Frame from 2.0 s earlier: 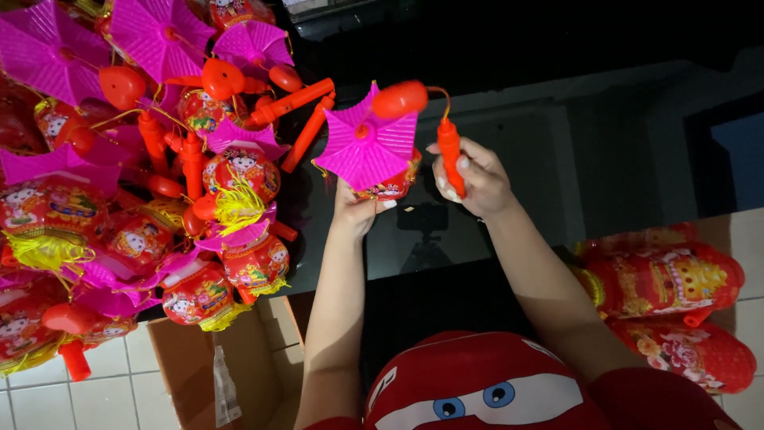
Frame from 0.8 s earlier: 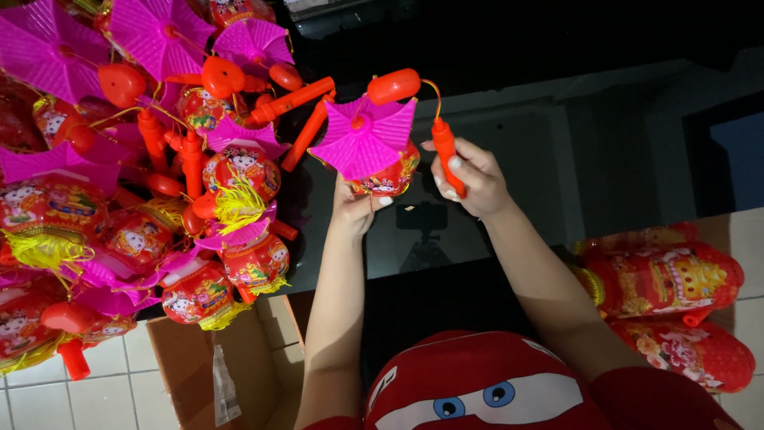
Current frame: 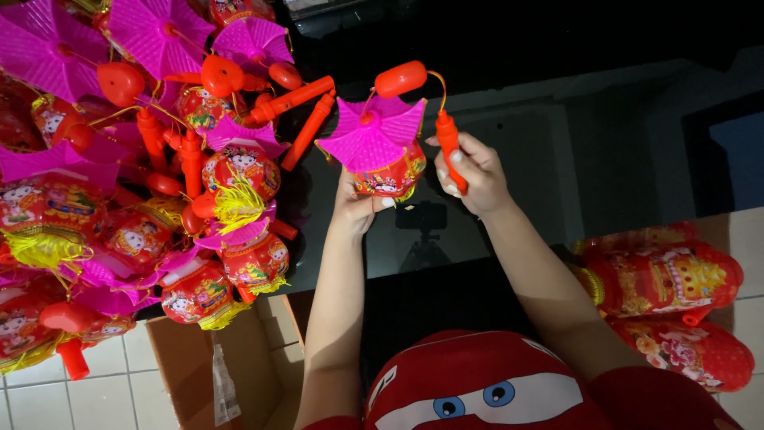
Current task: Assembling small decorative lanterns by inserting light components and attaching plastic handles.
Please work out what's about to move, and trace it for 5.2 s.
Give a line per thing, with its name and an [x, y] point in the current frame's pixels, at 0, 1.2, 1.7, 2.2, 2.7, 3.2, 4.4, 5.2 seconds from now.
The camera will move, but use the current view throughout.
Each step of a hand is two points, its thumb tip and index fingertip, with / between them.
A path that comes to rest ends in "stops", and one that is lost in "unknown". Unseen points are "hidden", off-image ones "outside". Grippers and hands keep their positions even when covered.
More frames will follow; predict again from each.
red lantern with magenta roof: [380, 150] [415, 156] [427, 154] [434, 141] [430, 134] [430, 141] [458, 174] [482, 186]
red plastic handle tube: [451, 155] [459, 147] [468, 146] [478, 142] [477, 151] [479, 157] [526, 156] [492, 182]
left hand: [399, 202]/[372, 157] [413, 210]/[400, 149] [420, 201]/[404, 154] [400, 172]/[391, 171] [434, 181]/[412, 169] [407, 210]/[377, 181] [397, 229]/[359, 180] [388, 210]/[389, 189]
right hand: [452, 152]/[434, 141] [427, 198]/[436, 129] [435, 196]/[441, 128] [433, 188]/[457, 119] [428, 184]/[463, 128] [434, 196]/[466, 140] [459, 218]/[479, 157] [464, 219]/[486, 153]

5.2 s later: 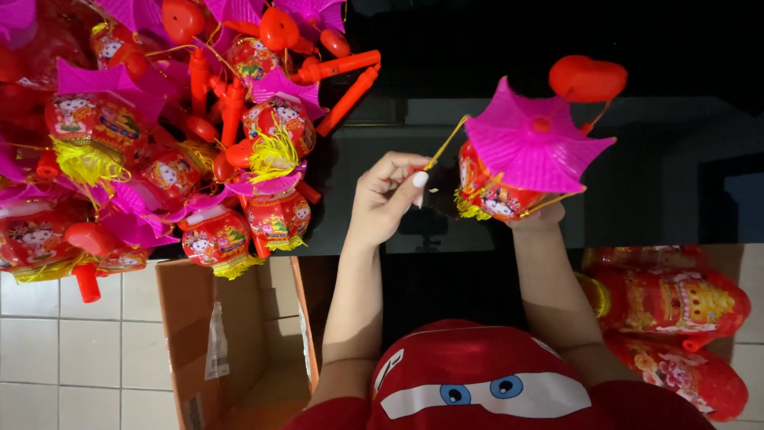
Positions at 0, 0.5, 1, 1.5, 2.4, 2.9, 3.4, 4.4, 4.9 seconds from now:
red lantern with magenta roof: [521, 160] [437, 144] [403, 193] [411, 201] [357, 140] stops
red plastic handle tube: [526, 164] [502, 177] [531, 214] [519, 240] [482, 169] [488, 164] stops
left hand: [421, 175]/[426, 156] [473, 194]/[414, 130] [431, 187]/[405, 138] [437, 203]/[408, 160] [455, 170]/[422, 137] [474, 133]/[477, 111] [454, 139]/[456, 124] [452, 138]/[455, 125] [448, 137]/[450, 123]
right hand: [489, 202]/[523, 138] [450, 208]/[495, 153] [511, 233]/[512, 198] [488, 251]/[491, 222] [487, 166]/[478, 144] [501, 175]/[490, 165] [492, 187]/[496, 184] [506, 185]/[510, 190] [504, 182]/[510, 178]

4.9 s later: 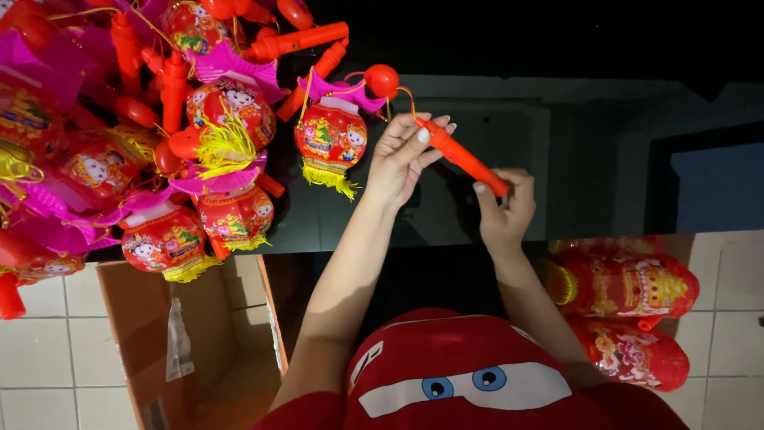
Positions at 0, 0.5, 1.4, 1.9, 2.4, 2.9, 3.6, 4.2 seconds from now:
red plastic handle tube: [466, 160] [471, 163] [446, 178] [413, 213] [485, 104] [470, 130] [470, 142] [470, 142]
blue and white battery: hidden hidden hidden hidden [422, 155] [416, 150] [416, 145] [442, 47]
blue and white battery: hidden hidden [425, 143] [407, 146] [407, 147] [400, 146] [408, 147] hidden
left hand: [427, 132]/[429, 115] [425, 131]/[428, 115] [404, 114]/[415, 107] [401, 110]/[415, 102] [407, 116]/[416, 109] [397, 112]/[407, 107] stops
right hand: [484, 180]/[490, 176] [482, 185]/[494, 169] [451, 199]/[452, 197] [418, 226]/[405, 225] [513, 71]/[501, 55] [464, 100]/[494, 78] [408, 154]/[431, 110] [437, 64]/[447, 17]

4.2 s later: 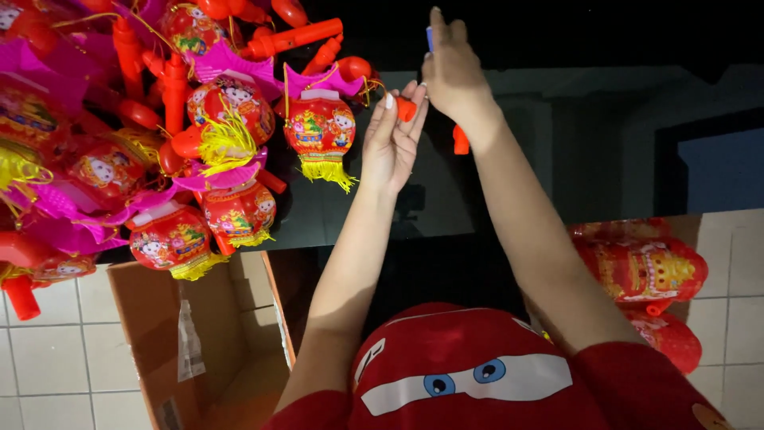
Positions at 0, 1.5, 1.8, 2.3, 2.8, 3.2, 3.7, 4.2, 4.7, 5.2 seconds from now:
red plastic handle tube: [461, 139] [471, 129] [456, 142] [450, 144] [445, 144] [444, 144] [441, 141] [444, 140] [445, 145] [453, 145]
left hand: [391, 103]/[397, 95] [399, 108]/[407, 87] [407, 113]/[413, 91] [414, 115]/[418, 98] [411, 114]/[416, 103] [405, 111]/[411, 102] [407, 113]/[412, 100] [415, 117]/[422, 99] stops
right hand: [429, 58]/[437, 12] [490, 151]/[510, 145] [466, 166]/[483, 162] [459, 166]/[467, 161] [454, 171]/[465, 167] [452, 170]/[463, 160] [458, 168]/[462, 150] [456, 169]/[463, 151] [452, 169]/[460, 159] [452, 162]/[466, 151]

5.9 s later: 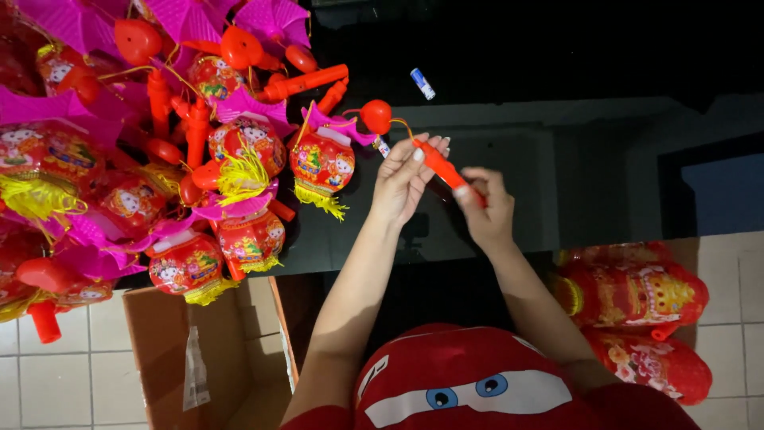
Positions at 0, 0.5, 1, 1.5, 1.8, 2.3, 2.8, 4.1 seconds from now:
red lantern with magenta roof: [322, 158] [322, 158] [322, 158] [322, 158] [322, 158] [352, 177] [209, 374] [248, 294]
red plastic handle tube: [450, 173] [450, 176] [450, 175] [448, 183] [467, 180] [484, 159] [277, 310] [270, 342]
left hand: [422, 153]/[426, 135] [422, 152]/[426, 135] [432, 158]/[436, 138] [430, 162]/[438, 142] [424, 176]/[418, 154] [379, 218]/[312, 158] [216, 391]/[180, 370] [276, 243]/[211, 233]
right hand: [461, 187]/[464, 183] [443, 193]/[457, 175] [451, 185]/[452, 175] [451, 180]/[440, 175] [469, 182]/[458, 173] [473, 188]/[457, 148] [272, 337]/[261, 326] [272, 174]/[204, 151]

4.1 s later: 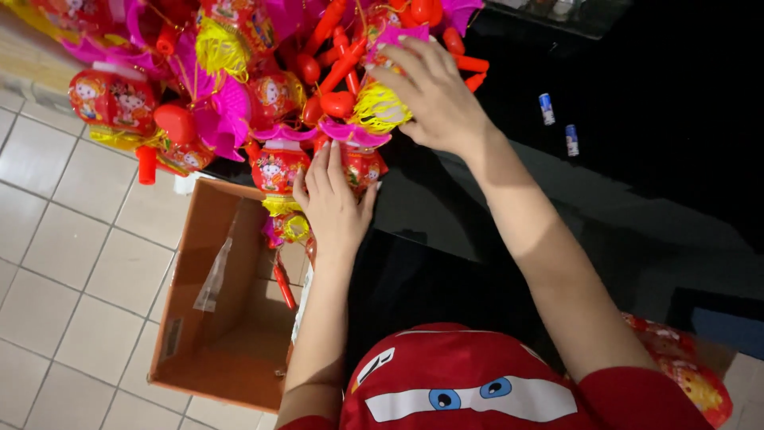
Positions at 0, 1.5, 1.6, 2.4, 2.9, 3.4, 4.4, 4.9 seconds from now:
red lantern with magenta roof: [400, 74] [586, 106] [599, 115] [572, 117] [580, 123] [576, 123] [589, 139] [593, 126]
left hand: [379, 179]/[334, 144] [610, 158]/[593, 78] [613, 177]/[609, 99] [588, 167]/[591, 100] [585, 177]/[597, 102] [585, 180]/[602, 108] [607, 191]/[617, 135] [599, 182]/[593, 138]
right hand: [402, 119]/[373, 69] [640, 194]/[616, 176] [643, 192]/[643, 141] [603, 180]/[600, 183] [613, 180]/[610, 180] [587, 221]/[622, 137] [531, 198]/[539, 164] [497, 263]/[493, 254]

